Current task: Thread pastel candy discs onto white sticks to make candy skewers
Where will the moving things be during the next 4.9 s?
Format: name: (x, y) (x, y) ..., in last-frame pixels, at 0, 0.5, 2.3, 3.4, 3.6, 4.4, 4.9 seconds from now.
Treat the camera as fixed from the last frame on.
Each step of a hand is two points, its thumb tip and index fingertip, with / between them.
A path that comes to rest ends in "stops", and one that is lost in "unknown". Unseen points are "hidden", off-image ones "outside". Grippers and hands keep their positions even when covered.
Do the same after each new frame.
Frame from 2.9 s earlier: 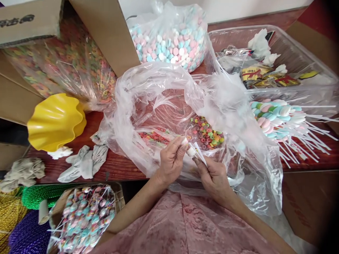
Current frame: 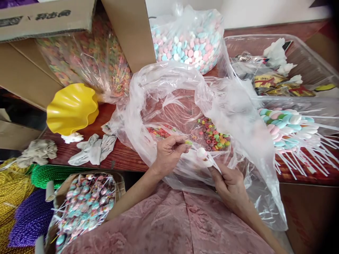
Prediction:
candy skewer on white stick: (204, 157) (203, 156) (246, 140) (212, 146) (214, 144) (200, 146) (200, 148)
spare white sticks: (215, 165) (213, 168) (259, 150) (223, 154) (223, 153) (216, 156) (214, 165)
green candy ring: (188, 143) (191, 145) (241, 132) (206, 141) (208, 138) (193, 141) (194, 144)
right hand: (211, 168)/(212, 176) (212, 170)/(205, 169) (243, 151)/(238, 158) (218, 158)/(216, 166) (219, 157)/(215, 164) (211, 162)/(204, 155) (214, 169)/(203, 158)

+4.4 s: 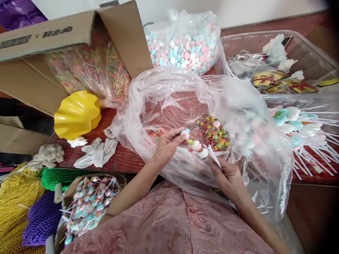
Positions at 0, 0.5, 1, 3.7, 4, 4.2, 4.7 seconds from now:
candy skewer on white stick: hidden hidden hidden (247, 130) (239, 137) (233, 141) (207, 147)
spare white sticks: (214, 157) (212, 165) (212, 159) (261, 135) (249, 143) (241, 148) (216, 152)
white candy disc: hidden hidden hidden hidden hidden (188, 126) (181, 130)
left hand: (188, 135)/(187, 129) (189, 142)/(192, 138) (186, 135)/(185, 129) unknown
right hand: (209, 163)/(202, 156) (212, 170)/(201, 158) (204, 165)/(195, 155) (244, 141)/(241, 134) unknown

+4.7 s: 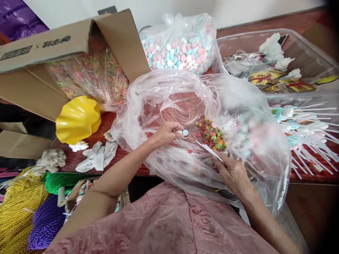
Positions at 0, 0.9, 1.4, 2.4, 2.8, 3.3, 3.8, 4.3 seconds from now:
candy skewer on white stick: (206, 148) (202, 147) (195, 156) (200, 157) (212, 153) (224, 148) (199, 151) (196, 153)
spare white sticks: (214, 153) (210, 153) (205, 164) (215, 165) (224, 161) (234, 156) (205, 161) (203, 163)
white candy disc: (179, 132) (182, 138) (179, 142) (198, 146) (211, 148) (225, 149) (200, 152) (198, 154)
left hand: (183, 135)/(183, 133) (183, 138)/(188, 135) (184, 146)/(179, 138) (193, 154)/(205, 155) (209, 150)/(217, 143) (207, 145)/(209, 144) (188, 145)/(190, 140) (185, 149)/(190, 142)
right hand: (214, 159)/(206, 152) (211, 158)/(202, 155) (203, 166)/(193, 160) (203, 170)/(194, 164) unknown

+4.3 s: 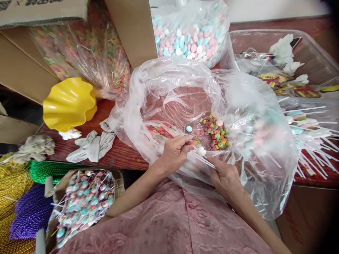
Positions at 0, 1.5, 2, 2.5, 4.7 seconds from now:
candy skewer on white stick: (200, 150) (217, 143) (211, 145) (204, 149) (202, 147)
spare white sticks: (206, 161) (229, 150) (224, 154) (219, 158) hidden
white candy disc: (201, 152) (219, 144) (213, 148) (206, 151) (205, 151)
left hand: (190, 145)/(196, 139) (195, 134)/(192, 138) (190, 142)/(197, 139) (166, 122)/(169, 122) (198, 145)/(202, 140)
right hand: (214, 166)/(202, 156) (223, 159)/(220, 162) (147, 133)/(147, 130) (207, 165)/(211, 176) (202, 162)/(202, 168)

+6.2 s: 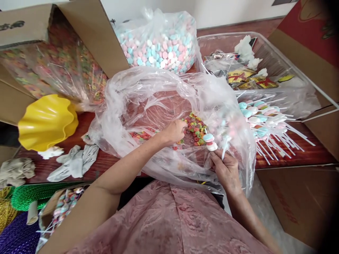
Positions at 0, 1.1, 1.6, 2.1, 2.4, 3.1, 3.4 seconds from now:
candy skewer on white stick: (210, 143) (206, 142) (201, 144) (192, 142) (180, 147) (172, 148) (177, 150)
spare white sticks: (224, 149) (220, 148) (214, 149) (207, 147) (193, 152) (186, 157) (189, 156)
white candy disc: (212, 147) (208, 146) (203, 148) (195, 146) (184, 151) (179, 152) (183, 152)
blue candy disc: (208, 138) (203, 138) (198, 139) (190, 138) (178, 143) (173, 146) (179, 148)
left hand: (179, 132)/(184, 135) (178, 125)/(180, 126) (171, 133)/(174, 136) (176, 133)/(177, 130) (165, 137)/(166, 135) (165, 141)/(162, 127) (172, 147)/(170, 131)
right hand: (210, 153)/(210, 162) (207, 152)/(207, 163) (201, 154)/(205, 166) (194, 154)/(196, 165) (184, 157)/(188, 168) (183, 160)/(184, 168) (182, 160)/(183, 164)

